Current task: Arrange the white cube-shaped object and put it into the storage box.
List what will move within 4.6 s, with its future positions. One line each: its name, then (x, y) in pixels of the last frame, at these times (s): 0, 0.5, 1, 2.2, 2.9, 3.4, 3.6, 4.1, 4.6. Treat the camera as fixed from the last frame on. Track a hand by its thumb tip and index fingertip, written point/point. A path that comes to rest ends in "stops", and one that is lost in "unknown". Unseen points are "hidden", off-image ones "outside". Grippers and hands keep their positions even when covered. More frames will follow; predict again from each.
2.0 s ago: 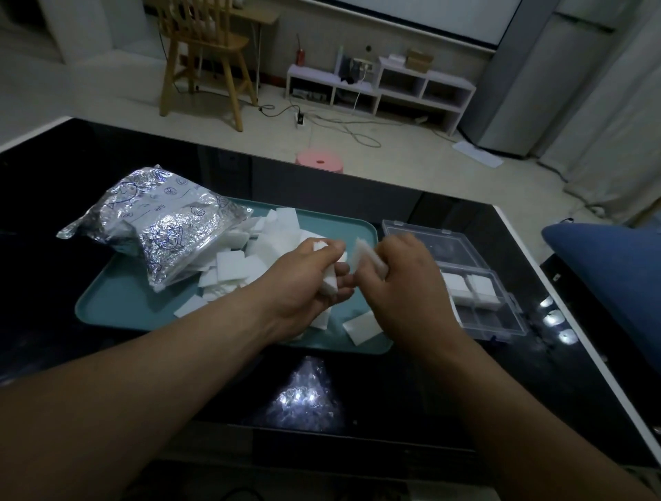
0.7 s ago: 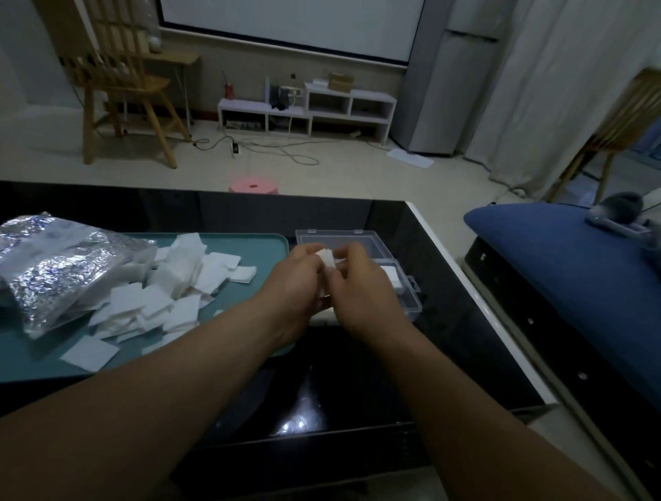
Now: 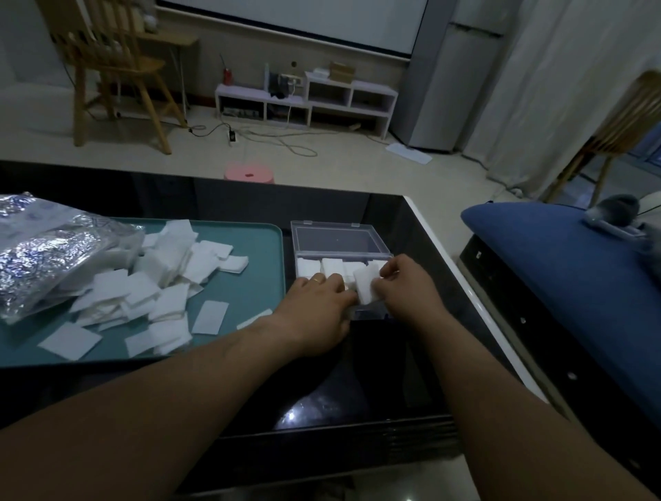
stack of white square pads: hidden hidden hidden (79, 341) (149, 313) (197, 295) (193, 293) (171, 302) (136, 355)
white square pad: hidden hidden hidden hidden hidden (165, 352) (166, 388) (171, 406) (176, 412)
white square pad: (139, 343) (139, 343) (139, 343) (139, 343) (183, 337) (209, 322) stops
left hand: (349, 315)/(353, 298) (347, 312)/(346, 293) (356, 327)/(360, 299) (69, 345)/(69, 332) (102, 320)/(88, 313) (180, 289)/(198, 284) (195, 289)/(196, 291) (167, 302)/(162, 303) (123, 359)/(135, 356)
right hand: (377, 283)/(382, 275) (373, 289)/(376, 285) (373, 288)/(370, 291) (156, 330)/(199, 329) (207, 329)/(218, 324) (219, 288)/(223, 300) (213, 291)/(220, 304) (136, 460)/(134, 389) (146, 453)/(137, 399)

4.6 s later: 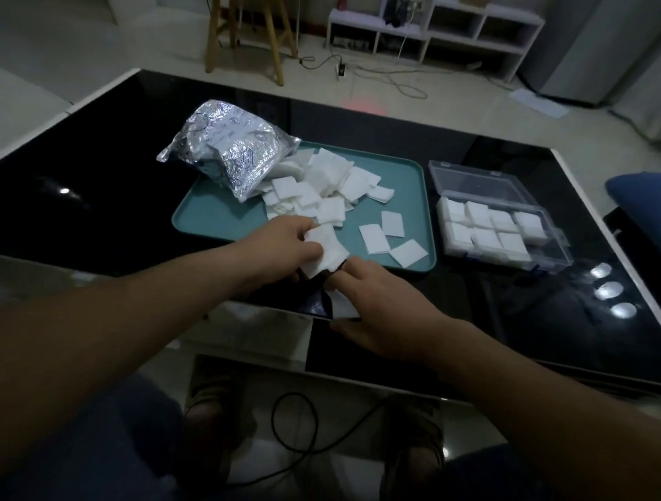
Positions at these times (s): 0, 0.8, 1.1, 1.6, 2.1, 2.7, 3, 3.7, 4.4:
stack of white square pads: (324, 251) (351, 227) (338, 201) (340, 208) (339, 202) (341, 193) (326, 190) (347, 202) (333, 219)
white square pad: (342, 304) (369, 221) (364, 200) (346, 209) hidden hidden hidden hidden hidden
white square pad: (374, 239) (374, 239) (374, 239) (374, 239) (374, 239) (374, 239) (374, 239) (364, 189) hidden
left hand: (315, 252)/(323, 252) (357, 218)/(367, 216) (336, 195)/(351, 196) (337, 188)/(356, 190) (339, 182)/(341, 187) (346, 160)/(358, 172) (341, 164)/(338, 172) (361, 165)/(371, 179) (354, 203)/(359, 194)
right hand: (332, 324)/(324, 285) (358, 225)/(372, 202) (371, 188)/(374, 193) (345, 200)/(356, 185) (352, 200)/(361, 200) (336, 184)/(347, 182) (392, 219)/(382, 205) (361, 195)/(355, 196) (388, 232)/(396, 226)

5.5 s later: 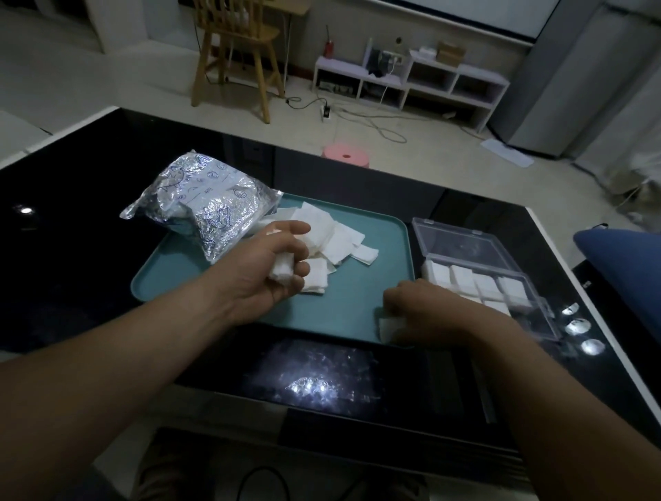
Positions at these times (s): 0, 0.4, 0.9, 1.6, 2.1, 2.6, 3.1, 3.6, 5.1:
stack of white square pads: (282, 264) (287, 271) (264, 258) (283, 275) (308, 271) (329, 288) (307, 292) (309, 275) (305, 276)
white square pad: (391, 329) (316, 252) hidden hidden hidden hidden hidden hidden hidden
white square pad: (315, 274) (312, 271) (309, 267) (339, 260) hidden hidden hidden hidden hidden
left hand: (307, 250)/(310, 230) (325, 240)/(310, 243) (292, 233)/(294, 215) (312, 256)/(309, 248) (324, 258)/(335, 238) (346, 260)/(365, 262) (325, 236)/(331, 270) (323, 239)/(349, 258) (318, 247)/(340, 253)
right hand: (389, 333)/(392, 316) (316, 252)/(314, 254) (295, 277)/(326, 267) (342, 266)/(343, 271) (322, 266)/(336, 268) (332, 310)/(353, 281) (296, 324)/(321, 284) (305, 300)/(327, 278) (292, 300)/(316, 276)

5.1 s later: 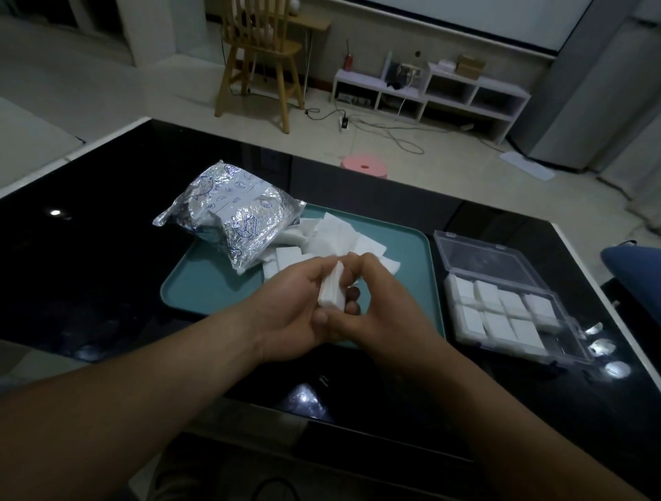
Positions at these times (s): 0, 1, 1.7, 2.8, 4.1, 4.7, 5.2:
stack of white square pads: (332, 288) (349, 273) (462, 313) (538, 302) (565, 335) (558, 341) (554, 339)
left hand: (345, 259)/(367, 266) (365, 253)/(363, 251) (481, 271)/(490, 289) (524, 304)/(539, 288) (544, 345)/(534, 343) (550, 357)/(552, 337) (537, 334)/(537, 301)
right hand: (319, 312)/(343, 288) (393, 285)/(398, 275) (443, 334)/(464, 310) (538, 300)/(519, 297) (570, 333)/(577, 329) (568, 332)/(581, 328) (555, 293)/(560, 294)

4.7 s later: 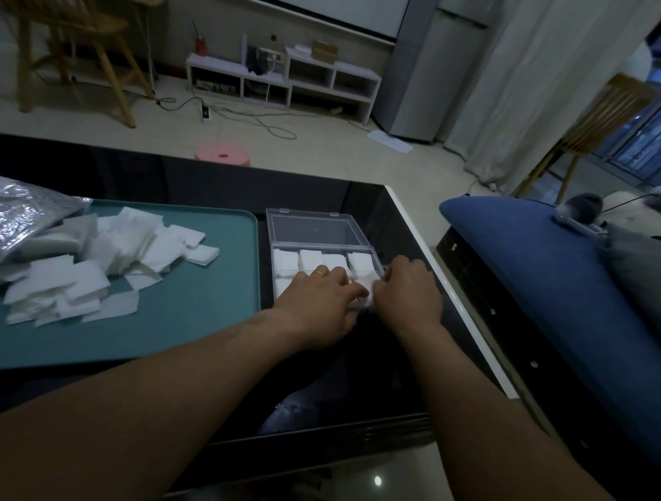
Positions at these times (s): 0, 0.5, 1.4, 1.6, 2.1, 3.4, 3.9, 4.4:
stack of white square pads: hidden hidden (96, 251) (124, 266) (166, 243) (124, 268) (117, 266) (114, 272)
left hand: (359, 306)/(364, 288) (332, 289)/(336, 257) (63, 291)/(87, 266) (65, 289)/(97, 283) (147, 222)/(157, 246) (119, 231)/(159, 248) (106, 222)/(155, 236) (111, 231)/(159, 250)
right hand: (378, 279)/(389, 273) (354, 247)/(357, 247) (113, 259)/(115, 255) (137, 264)/(139, 252) (177, 253)/(159, 252) (107, 293)/(121, 260) (108, 283)/(123, 253) (60, 319)/(108, 269)

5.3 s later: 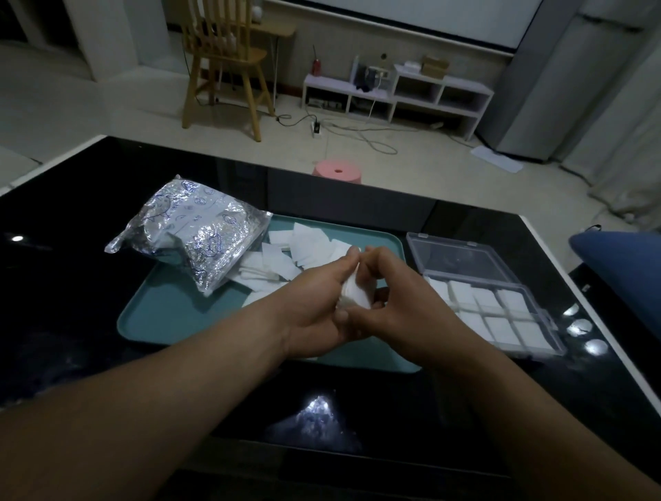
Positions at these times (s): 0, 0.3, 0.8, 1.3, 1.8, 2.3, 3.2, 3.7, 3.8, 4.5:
stack of white square pads: (354, 291) (376, 305) (394, 292) (412, 282) (427, 268) (463, 273) (447, 289) stops
left hand: (354, 248)/(387, 265) (376, 257)/(415, 285) (390, 277)/(404, 271) (405, 276)/(416, 267) (413, 260)/(420, 250) (439, 302)/(441, 295) (450, 309)/(445, 301) (432, 292)/(427, 280) (386, 284)/(386, 272) (294, 255)/(298, 246)
right hand: (336, 316)/(359, 282) (355, 329)/(383, 296) (406, 280)/(410, 285) (414, 281)/(407, 290) (427, 271)/(439, 267) (473, 274)/(478, 267) (442, 289)/(448, 292) (451, 264)/(451, 273) (422, 261)/(422, 269) (331, 274)/(338, 266)

